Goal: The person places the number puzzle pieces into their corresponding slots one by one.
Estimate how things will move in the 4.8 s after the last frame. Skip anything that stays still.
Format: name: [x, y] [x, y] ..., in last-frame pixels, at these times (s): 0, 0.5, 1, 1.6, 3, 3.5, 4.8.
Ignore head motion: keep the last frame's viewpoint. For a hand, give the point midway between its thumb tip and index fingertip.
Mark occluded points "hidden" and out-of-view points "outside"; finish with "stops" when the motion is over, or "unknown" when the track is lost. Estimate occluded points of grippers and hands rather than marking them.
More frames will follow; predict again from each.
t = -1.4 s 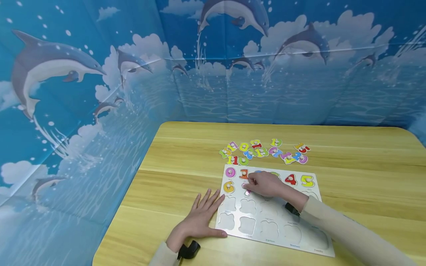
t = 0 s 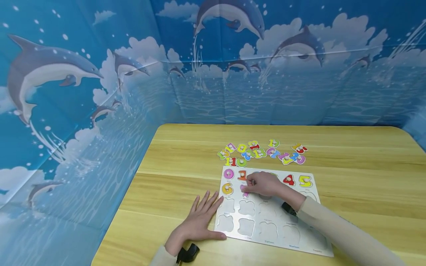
yellow number 8 puzzle piece: [242, 148] [242, 148] [241, 149] [240, 149] [264, 193] stops
right hand: [254, 189] [250, 160] [248, 148] [248, 149] [271, 194] [271, 193] [249, 162]

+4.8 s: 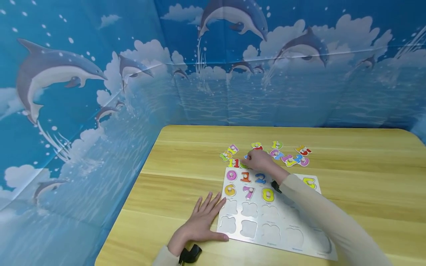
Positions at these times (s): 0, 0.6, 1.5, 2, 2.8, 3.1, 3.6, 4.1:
green number 9 puzzle piece: [244, 164] [244, 163] [276, 172] [289, 195] stops
right hand: [252, 164] [251, 163] [283, 174] [297, 195] [295, 198] [295, 198] [295, 197] [285, 157]

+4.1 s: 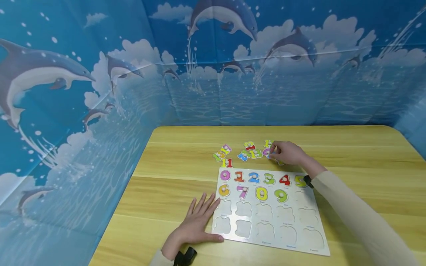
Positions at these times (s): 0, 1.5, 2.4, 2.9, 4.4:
blue and pink number 10 puzzle piece: [268, 153] [283, 168] [295, 184] [302, 194] [303, 197]
right hand: [277, 156] [290, 168] unknown

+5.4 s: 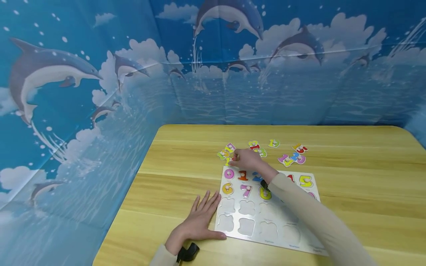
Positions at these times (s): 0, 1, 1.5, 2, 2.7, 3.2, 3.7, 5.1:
yellow and red number 11 puzzle piece: [230, 161] [229, 161] [232, 192] [227, 203] stops
right hand: [239, 163] [238, 161] [241, 190] [236, 204] [234, 205] [235, 202] [254, 156] [256, 162]

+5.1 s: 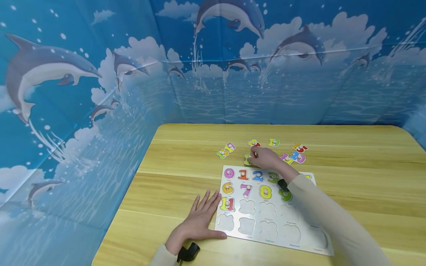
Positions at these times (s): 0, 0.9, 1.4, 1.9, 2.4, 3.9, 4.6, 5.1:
green and blue number 12 puzzle piece: [249, 160] [246, 206] stops
yellow and green number 13 puzzle piece: [261, 152] [261, 152] [261, 152] [261, 152] [261, 152] [260, 154] [270, 201] [266, 208]
right hand: [257, 161] [257, 206] [254, 207] [254, 208] [260, 174] [269, 155] [278, 200] [274, 209]

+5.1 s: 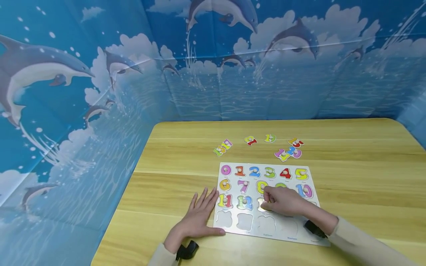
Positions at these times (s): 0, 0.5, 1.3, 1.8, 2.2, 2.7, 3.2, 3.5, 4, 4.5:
pink and yellow number 14 puzzle piece: [282, 155] [282, 155] [282, 155] [281, 155] [281, 154] [282, 165] [287, 206] stops
right hand: [271, 204] [271, 205] [279, 176] [290, 155] [290, 157] [290, 167] [296, 206] stops

